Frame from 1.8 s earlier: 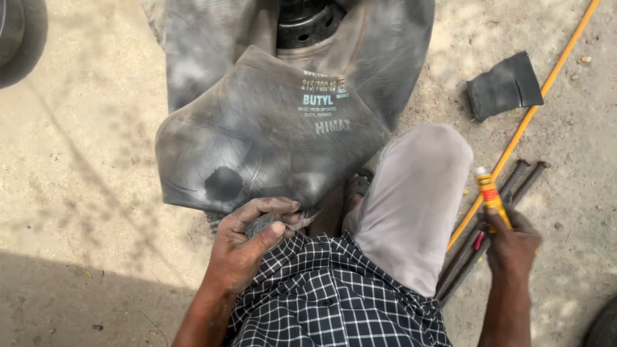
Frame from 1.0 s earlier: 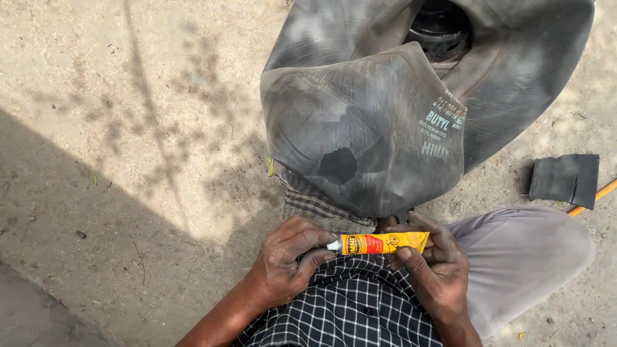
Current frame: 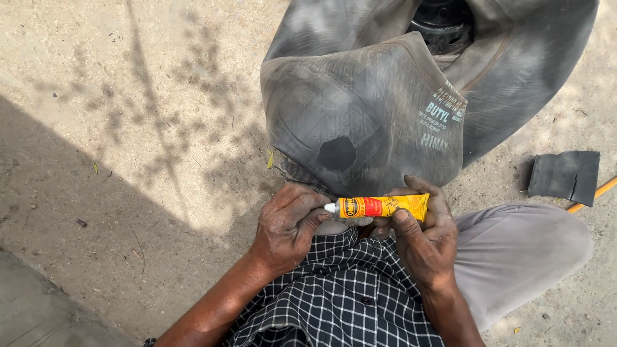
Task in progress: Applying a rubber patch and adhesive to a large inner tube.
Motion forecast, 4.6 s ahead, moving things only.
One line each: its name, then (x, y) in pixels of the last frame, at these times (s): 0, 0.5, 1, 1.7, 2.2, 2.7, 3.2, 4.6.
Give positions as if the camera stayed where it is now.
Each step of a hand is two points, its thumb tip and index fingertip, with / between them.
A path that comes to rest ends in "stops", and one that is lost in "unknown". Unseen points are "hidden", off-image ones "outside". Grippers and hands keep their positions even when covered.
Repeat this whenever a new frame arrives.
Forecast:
yellow adhesive tube: (382, 207) (394, 172) (393, 186) (381, 188) (369, 189) (374, 187) (360, 190) (373, 193)
small white cap: (331, 207) (340, 170) (336, 179) hidden hidden (321, 187) hidden (324, 194)
left hand: (328, 213)/(328, 205) (339, 179)/(341, 162) (339, 186)/(340, 175) (327, 182)/(327, 180) (317, 192)/(315, 189) (321, 197)/(316, 184) (310, 193)/(308, 190) (324, 203)/(323, 191)
right hand: (404, 211)/(407, 181) (421, 175)/(422, 144) (410, 202)/(424, 177) (397, 199)/(405, 180) (383, 198)/(390, 179) (393, 199)/(397, 176) (374, 199)/(382, 181) (399, 198)/(394, 178)

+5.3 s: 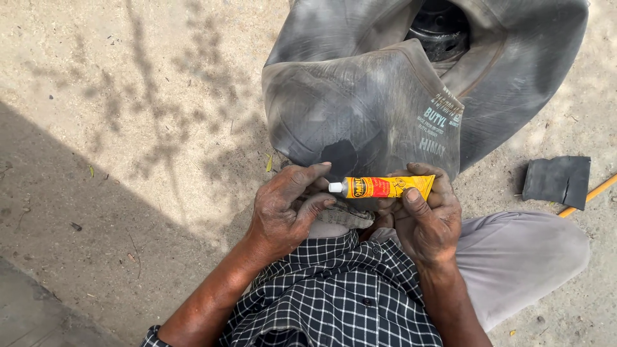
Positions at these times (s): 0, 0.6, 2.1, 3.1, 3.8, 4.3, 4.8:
yellow adhesive tube: (388, 187) (391, 177) (397, 161) (397, 159) (413, 162) (407, 166) (451, 165)
small white cap: (335, 187) (341, 173) (330, 155) (331, 156) (334, 160) (345, 162) (366, 157)
left hand: (333, 200)/(330, 169) (342, 189)/(340, 158) (334, 161)/(327, 147) (332, 161)/(327, 148) (331, 161)/(331, 154) (341, 164)/(344, 154) (367, 166)/(368, 147)
right hand: (415, 191)/(411, 166) (420, 179)/(413, 160) (414, 164)/(428, 139) (404, 165)/(427, 137) (435, 163)/(444, 138) (436, 169)/(438, 141) (493, 175)/(492, 148)

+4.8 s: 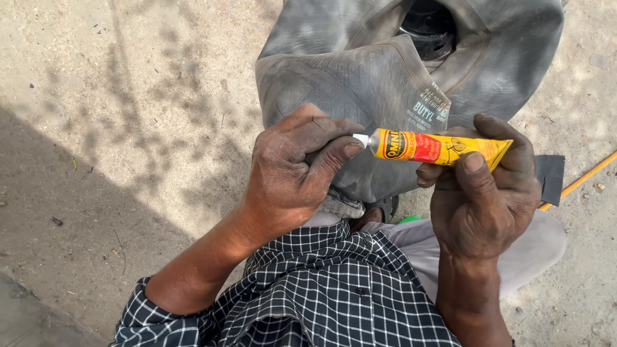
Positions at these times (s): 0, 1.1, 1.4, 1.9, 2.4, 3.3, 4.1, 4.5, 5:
yellow adhesive tube: (440, 149) (390, 167) (391, 166) (387, 167) (389, 168) (386, 167) (385, 166) (384, 167) (390, 163)
small white cap: (360, 141) (334, 162) (333, 160) (337, 162) (335, 162) (332, 159) (330, 158) (334, 159) (338, 156)
left hand: (360, 150)/(361, 132) (334, 168)/(334, 156) (333, 168)/(331, 155) (337, 170)/(337, 158) (336, 168)/(335, 158) (334, 166)/(332, 156) (331, 165)/(330, 138) (333, 164)/(335, 152) (331, 160)/(323, 122)
right hand: (478, 156)/(477, 133) (419, 168)/(416, 146) (419, 171)/(418, 145) (420, 166)/(412, 148) (419, 169)/(416, 148) (415, 167)/(412, 149) (415, 166)/(407, 150) (413, 167)/(408, 150) (419, 165)/(413, 150)

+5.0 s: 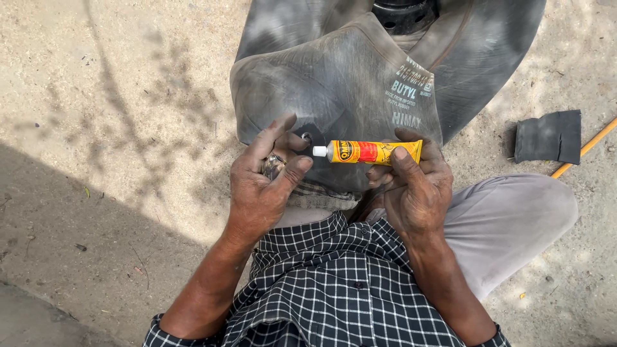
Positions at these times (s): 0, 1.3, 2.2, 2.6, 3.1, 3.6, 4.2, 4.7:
small white cap: (320, 151) (321, 168) hidden hidden hidden hidden hidden hidden
small foil-backed rubber patch: (274, 167) hidden (259, 182) hidden hidden hidden hidden hidden
left hand: (307, 159)/(294, 121) (318, 174)/(320, 162) (243, 144)/(254, 150) (252, 152)/(267, 165) (253, 150)/(273, 160) (256, 152)/(277, 160) (260, 151)/(278, 160) (262, 151)/(276, 163)
right hand: (404, 150)/(398, 133) (402, 155)/(388, 139) (555, 216)/(545, 222) (346, 186)/(352, 153) (299, 202)/(301, 156) (309, 196)/(310, 155) (310, 193)/(310, 156) (305, 185)/(308, 147)

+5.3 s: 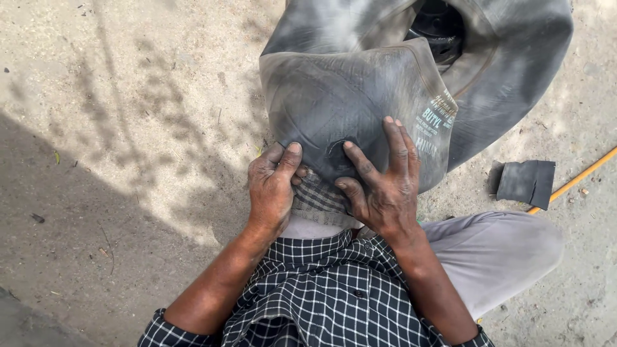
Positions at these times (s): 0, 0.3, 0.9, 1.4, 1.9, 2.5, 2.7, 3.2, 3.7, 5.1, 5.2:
right hand: (334, 187)/(346, 150) (338, 184)/(350, 147) (337, 202)/(349, 168) (326, 195)/(337, 160) (322, 196)/(332, 158) (325, 194)/(339, 159) (320, 193)/(333, 155) (345, 196)/(356, 164) (336, 203)/(353, 168) (316, 188)/(332, 150) (333, 179)/(352, 144)

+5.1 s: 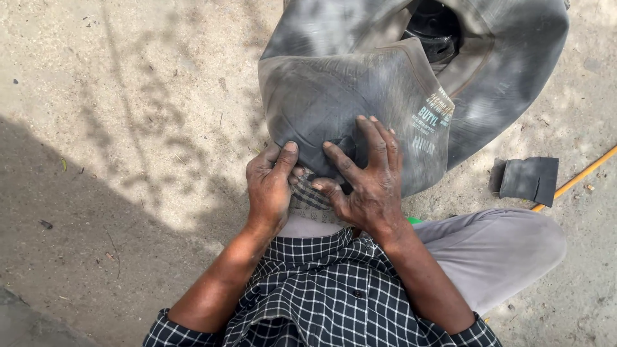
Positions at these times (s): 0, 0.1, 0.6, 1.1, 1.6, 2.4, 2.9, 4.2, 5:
small foil-backed rubber patch: hidden hidden hidden hidden (299, 189) (356, 207) (368, 204) (372, 190) (375, 189)
left hand: (291, 146)/(302, 159) (290, 146)/(302, 156) (291, 144)/(302, 155) (288, 145)/(299, 159) (270, 159)/(310, 140) (359, 215)/(362, 164) (364, 207)/(363, 176) (371, 207)/(372, 210) (375, 209)/(376, 208)
right hand: (314, 188)/(328, 150) (329, 179)/(347, 143) (330, 198)/(347, 165) (325, 202)/(340, 169) (362, 218)/(385, 183) (373, 216)/(396, 172) (392, 213)/(398, 180) (385, 212)/(406, 180) (387, 204)/(410, 185)

